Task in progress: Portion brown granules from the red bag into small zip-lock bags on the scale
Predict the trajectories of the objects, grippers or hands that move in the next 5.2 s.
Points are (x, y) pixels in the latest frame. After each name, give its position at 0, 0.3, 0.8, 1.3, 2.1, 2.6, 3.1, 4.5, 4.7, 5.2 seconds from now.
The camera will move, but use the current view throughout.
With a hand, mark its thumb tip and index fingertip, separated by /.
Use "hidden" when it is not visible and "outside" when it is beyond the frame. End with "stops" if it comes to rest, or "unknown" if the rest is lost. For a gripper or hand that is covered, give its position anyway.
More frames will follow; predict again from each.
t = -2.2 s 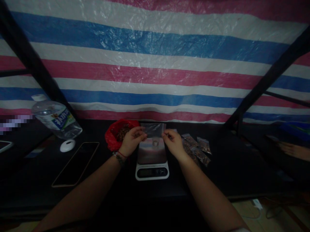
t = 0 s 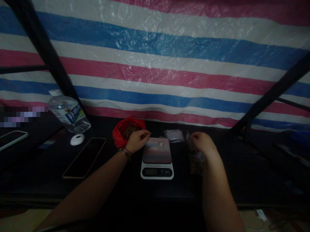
small clear zip-lock bag: (191, 142) (192, 137) (164, 144) (155, 138) (158, 142) (154, 140) (155, 142) (155, 136) stops
left hand: (149, 136)/(151, 135) (150, 137)/(153, 136) (149, 137)/(154, 135) (148, 133)/(148, 137) (156, 140)/(155, 142) (155, 141)/(155, 145) (156, 145)/(154, 149) (144, 132)/(143, 126) (150, 137)/(152, 131) (150, 141)/(151, 124)
right hand: (193, 138)/(190, 139) (196, 133)/(193, 133) (167, 137)/(163, 140) (161, 137)/(159, 134) (155, 144)/(153, 136) (156, 142)/(154, 139) (159, 144)/(157, 147) (159, 142)/(158, 133) (164, 139)/(158, 135) (160, 139)/(160, 131)

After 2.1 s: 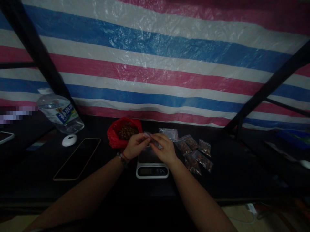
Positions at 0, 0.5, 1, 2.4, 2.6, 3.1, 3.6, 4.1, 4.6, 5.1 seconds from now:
small clear zip-lock bag: (153, 141) (149, 139) (150, 142) (150, 135) (150, 137) (149, 135) (119, 118) (128, 124) stops
left hand: (151, 139)/(151, 142) (151, 141)/(150, 145) (151, 144)/(149, 149) (139, 132)/(139, 125) (145, 137)/(147, 130) (145, 140)/(146, 123) (118, 121)/(117, 119) (126, 127)/(129, 122) (126, 121)/(128, 117) (124, 122)/(128, 118)
right hand: (150, 143)/(148, 136) (151, 141)/(149, 139) (154, 143)/(152, 146) (154, 141)/(153, 133) (159, 138)/(153, 135) (155, 139)/(155, 130) (159, 138)/(157, 130) (158, 138)/(155, 133) (158, 139)/(154, 136) (158, 139)/(153, 137)

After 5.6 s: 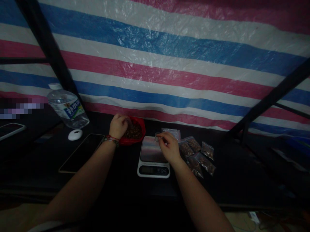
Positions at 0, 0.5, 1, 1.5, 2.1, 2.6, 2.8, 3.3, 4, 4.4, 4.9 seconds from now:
small clear zip-lock bag: (129, 121) (129, 121) (130, 121) (128, 120) (131, 122) (151, 132) (156, 133) (155, 135) (167, 134) stops
left hand: (125, 121)/(129, 119) (126, 121)/(126, 122) (129, 120)/(130, 120) (123, 117)/(125, 115) (129, 121)/(132, 119) (144, 127)/(145, 125) (151, 133)/(151, 131) (150, 132)/(148, 132) (145, 127)/(144, 127) (148, 130)/(147, 130) (150, 135)/(151, 135)
right hand: (160, 138)/(155, 137) (159, 138)/(155, 137) (159, 139)/(155, 137) (159, 139)/(155, 137) (159, 139)/(154, 138) (153, 141)/(156, 130) (157, 138)/(155, 139) (161, 135)/(160, 134) (177, 131)/(179, 128) (169, 138)/(167, 135) (183, 149)/(184, 146)

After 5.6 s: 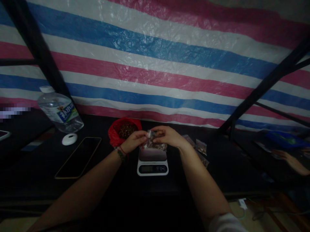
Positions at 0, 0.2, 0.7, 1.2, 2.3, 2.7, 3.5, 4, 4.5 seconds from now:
small clear zip-lock bag: (156, 140) (148, 130) (151, 136) (147, 136) (146, 135) (148, 131) (126, 118) stops
left hand: (148, 139)/(150, 139) (145, 129)/(144, 132) (148, 136)/(151, 136) (149, 137)/(147, 143) (150, 139)/(147, 143) (140, 126)/(144, 125) (124, 119)/(123, 116) (123, 121)/(125, 117) (123, 121)/(124, 115)
right hand: (153, 141)/(149, 131) (155, 127)/(154, 122) (151, 138)/(149, 131) (151, 139)/(147, 137) (151, 139)/(147, 134) (151, 138)/(152, 130) (155, 137)/(150, 133) (153, 138)/(148, 136) (153, 138)/(148, 137)

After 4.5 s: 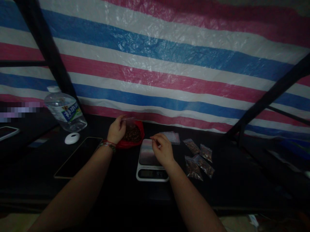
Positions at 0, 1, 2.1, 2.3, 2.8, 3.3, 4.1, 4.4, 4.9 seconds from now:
small clear zip-lock bag: (128, 122) (127, 128) (153, 128) (154, 128) (164, 125) (169, 135) stops
small clear zip-lock bag: (194, 169) (194, 169) (194, 169) (194, 169) (194, 169) (194, 169) (183, 148) (156, 143) (148, 126)
left hand: (125, 122)/(126, 116) (123, 124)/(126, 122) (142, 128)/(141, 125) (141, 127)/(140, 123) (134, 123)/(134, 127) (141, 129)/(141, 132) (145, 134)/(148, 135) (149, 140)/(149, 143) (146, 132)/(145, 131)
right hand: (154, 141)/(149, 139) (154, 141)/(149, 139) (159, 134)/(158, 136) (160, 134)/(159, 135) (173, 128)/(171, 127) (182, 138)/(184, 141) (183, 141)/(179, 139) (158, 138)/(156, 137) (155, 140)/(151, 134)

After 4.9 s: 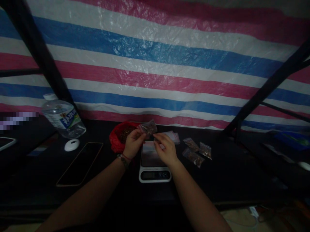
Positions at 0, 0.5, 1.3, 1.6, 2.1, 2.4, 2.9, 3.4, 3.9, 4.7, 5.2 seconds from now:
small clear zip-lock bag: (148, 128) (153, 142) (150, 142) (148, 139) (148, 140) (149, 139) (151, 138) (150, 137) (140, 130) (126, 124) (125, 122)
left hand: (146, 134)/(145, 134) (150, 141)/(150, 145) (150, 143)/(149, 150) (152, 145)/(150, 150) (151, 144)/(149, 151) (151, 144)/(148, 151) (146, 139)/(147, 141) (141, 133)/(142, 130) (135, 128)/(135, 126) (125, 125)/(124, 121) (126, 125)/(121, 118)
right hand: (155, 142)/(152, 136) (151, 144)/(148, 136) (152, 144)/(150, 141) (153, 141)/(151, 143) (154, 143)/(151, 144) (157, 142)/(152, 141) (152, 143)/(150, 136) (154, 142)/(150, 139) (152, 143)/(150, 133) (152, 144)/(147, 143) (153, 144)/(148, 143)

